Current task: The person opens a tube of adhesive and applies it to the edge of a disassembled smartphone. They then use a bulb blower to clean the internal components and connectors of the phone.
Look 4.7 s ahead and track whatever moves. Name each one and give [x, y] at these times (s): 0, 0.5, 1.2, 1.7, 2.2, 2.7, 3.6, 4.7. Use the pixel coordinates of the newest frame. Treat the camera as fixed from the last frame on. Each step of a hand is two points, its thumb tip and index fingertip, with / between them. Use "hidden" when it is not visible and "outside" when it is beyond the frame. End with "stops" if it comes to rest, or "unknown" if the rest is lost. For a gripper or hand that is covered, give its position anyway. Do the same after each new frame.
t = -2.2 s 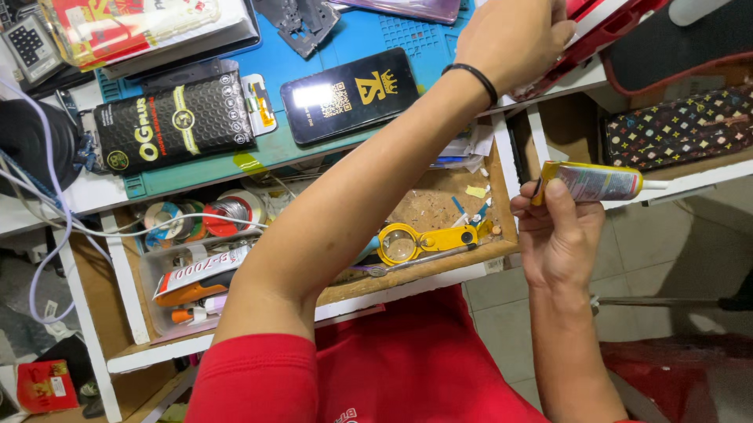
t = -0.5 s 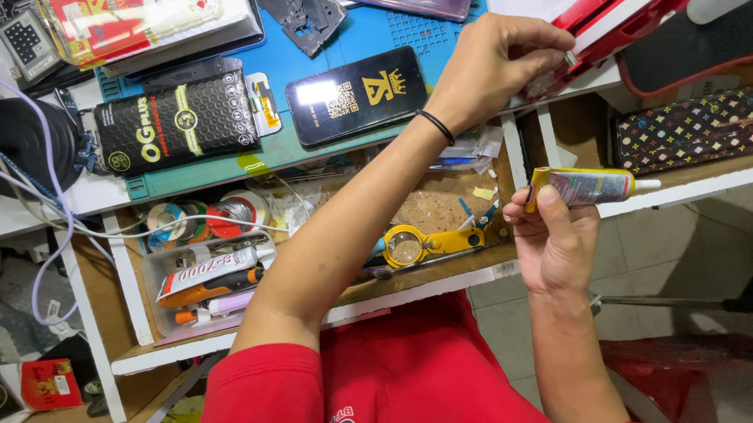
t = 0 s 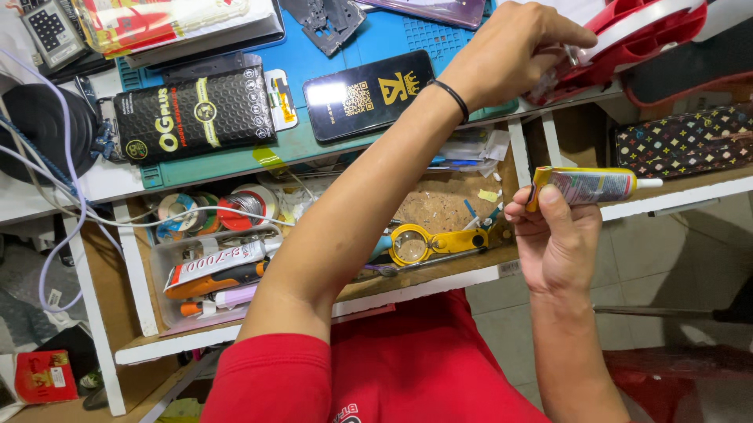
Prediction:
yellow T-7000 adhesive tube: [586, 186] [585, 192] [491, 182] [487, 197] [491, 210] [483, 209] [472, 193] [472, 209]
right hand: [544, 190]/[534, 187] [539, 188]/[531, 184] [444, 191]/[439, 183] [435, 201]/[439, 191] [439, 210]/[447, 196] [434, 217]/[428, 214] [430, 201]/[436, 180] [425, 214]/[429, 200]

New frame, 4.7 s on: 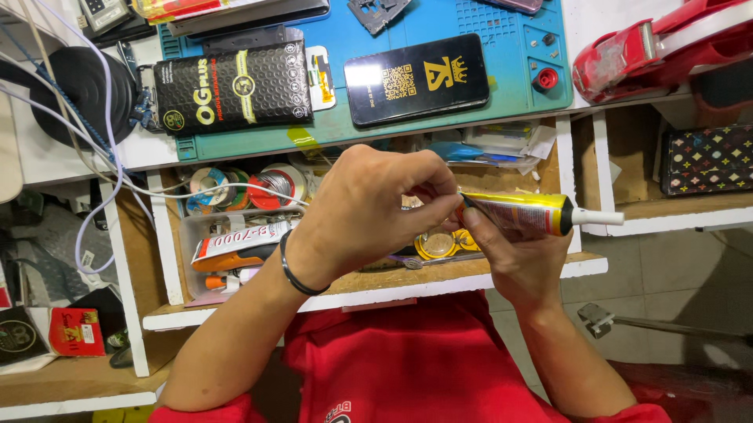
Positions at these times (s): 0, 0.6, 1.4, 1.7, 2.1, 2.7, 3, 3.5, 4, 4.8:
yellow T-7000 adhesive tube: [524, 214] [533, 256] [496, 231] [499, 194] [491, 201] [493, 187] [476, 181] [464, 188] [447, 215] [444, 224]
left hand: [454, 197]/[446, 203] [455, 230]/[450, 240] [433, 241]/[422, 244] [436, 190]/[441, 181] [442, 211]/[440, 210] [449, 192]/[450, 191] [437, 172]/[439, 161] [420, 145]/[433, 128] [434, 187]/[446, 164] [440, 201]/[452, 163]
right hand: [467, 213]/[472, 199] [462, 249]/[472, 239] [434, 254]/[432, 251] [452, 207]/[445, 208] [443, 212]/[440, 210] [450, 195]/[444, 197] [472, 199]/[443, 181] [493, 198]/[476, 181] [461, 206]/[444, 195] [451, 202]/[452, 213]

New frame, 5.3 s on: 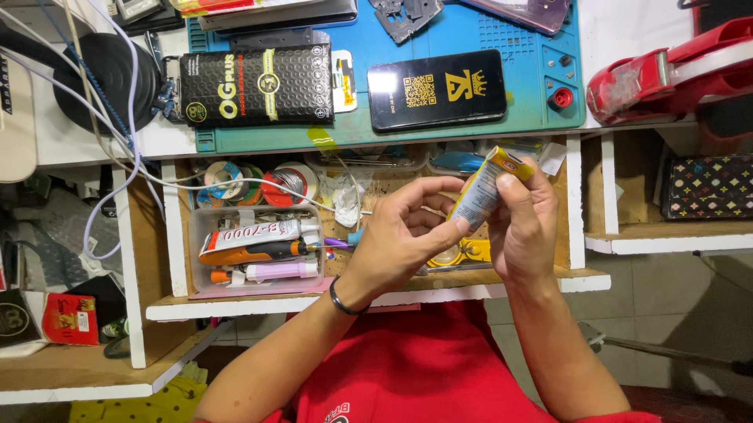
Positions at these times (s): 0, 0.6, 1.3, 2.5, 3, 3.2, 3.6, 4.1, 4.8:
yellow T-7000 adhesive tube: [482, 192] [489, 190] [475, 203] [527, 89] [506, 114] [504, 111] [499, 105] [455, 135] [466, 118]
left hand: [467, 224]/[463, 184] [456, 213]/[455, 196] [443, 225]/[437, 185] [384, 162]/[378, 170] [367, 158]/[364, 174] [357, 145]/[363, 150] [343, 135]/[353, 124] [428, 174]/[442, 164] [423, 129]/[420, 96]
right hand: [505, 177]/[498, 169] [473, 216]/[464, 161] [458, 229]/[456, 180] [489, 87]/[476, 68] [477, 92]/[485, 67] [482, 92]/[480, 64] [491, 98]/[482, 64] [455, 118]/[442, 100] [451, 126]/[442, 126]

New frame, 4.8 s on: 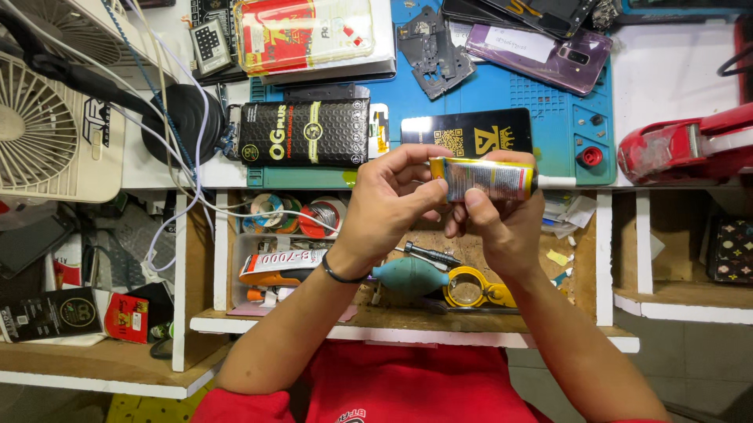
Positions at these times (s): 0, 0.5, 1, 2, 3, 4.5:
yellow T-7000 adhesive tube: [486, 180] [496, 188] [490, 193] [485, 195] [515, 177] [496, 176]
left hand: [446, 186]/[446, 154] [469, 182]/[467, 162] [463, 182]/[468, 171] [455, 186]/[462, 169] [465, 209]/[448, 126] [458, 180]/[465, 97]
right hand: [470, 188]/[464, 184] [474, 198]/[493, 165] [468, 203]/[491, 171] [464, 204]/[486, 176] [506, 185]/[513, 155] [472, 213]/[560, 117]

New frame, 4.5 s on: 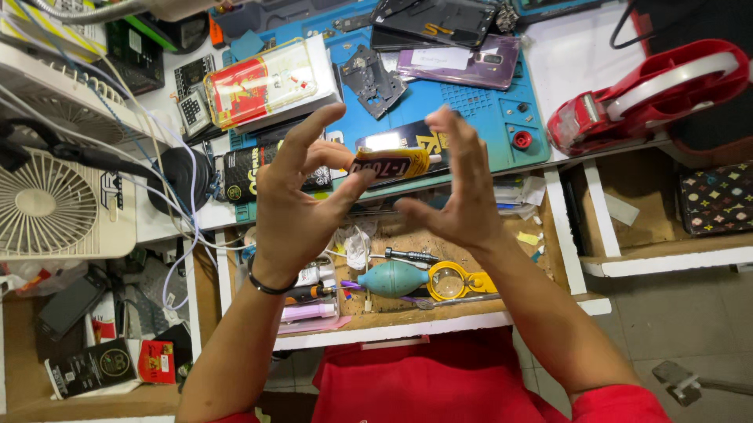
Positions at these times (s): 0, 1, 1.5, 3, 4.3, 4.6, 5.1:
yellow T-7000 adhesive tube: [393, 163] [513, 111] [517, 104] [534, 103] [528, 102] [559, 93] [536, 95]
black phone screen with gold logo: [402, 141] [402, 141] [402, 141] [427, 142] [424, 142] [414, 131] [329, 134]
left hand: [370, 173]/[344, 108] [339, 212]/[347, 243] [384, 230]/[375, 229] [400, 181]/[429, 106] [400, 180]/[426, 105] [396, 174]/[406, 87] [349, 169]/[328, 104]
right hand: [399, 200]/[448, 109] [513, 113]/[488, 101] [510, 102]/[494, 100] [528, 97]/[505, 85] [523, 99]/[498, 84] [555, 94]/[534, 75] [528, 92]/[510, 78]

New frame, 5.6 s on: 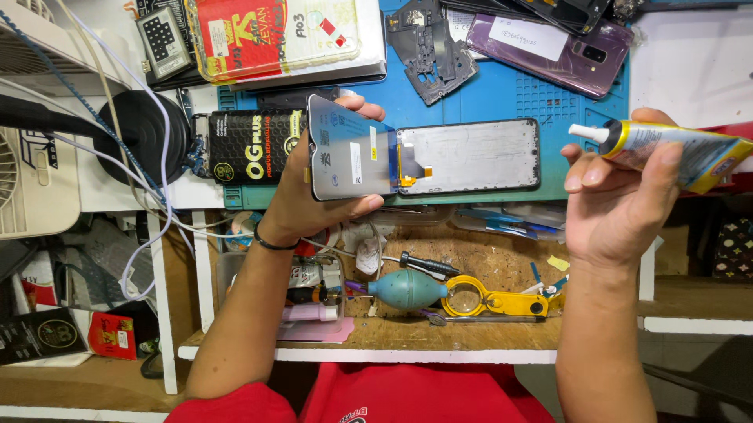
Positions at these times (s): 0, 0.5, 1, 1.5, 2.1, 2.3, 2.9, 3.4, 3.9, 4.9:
yellow T-7000 adhesive tube: [673, 150] [647, 166] [499, 238] [509, 264] [543, 244] [497, 259] [466, 247] [458, 247] stops
black phone screen with gold logo: [352, 149] [354, 151] [355, 155] [354, 151] [360, 153] [357, 142] [358, 137] [368, 166] [363, 162] [354, 150]
teal rubber bulb blower: [407, 289] [407, 289] [407, 289] [407, 289] [407, 289] [407, 289] [407, 289] [391, 290] [400, 292] [409, 295]
left hand: [377, 199]/[358, 106] [379, 202]/[362, 116] [383, 195]/[359, 129] [381, 194]/[359, 122] [388, 195]/[369, 120] [383, 199]/[363, 107] [383, 201]/[363, 115] [389, 195]/[363, 155] [388, 198]/[363, 142] [379, 201]/[366, 118]
right hand: [674, 152]/[639, 117] [662, 183]/[624, 150] [482, 246]/[466, 228] [488, 259]/[493, 273] [541, 246]/[511, 256] [495, 256]/[500, 279] [471, 257]/[497, 259] [395, 285]/[394, 265] [423, 235]/[442, 239] [410, 322]/[419, 274]

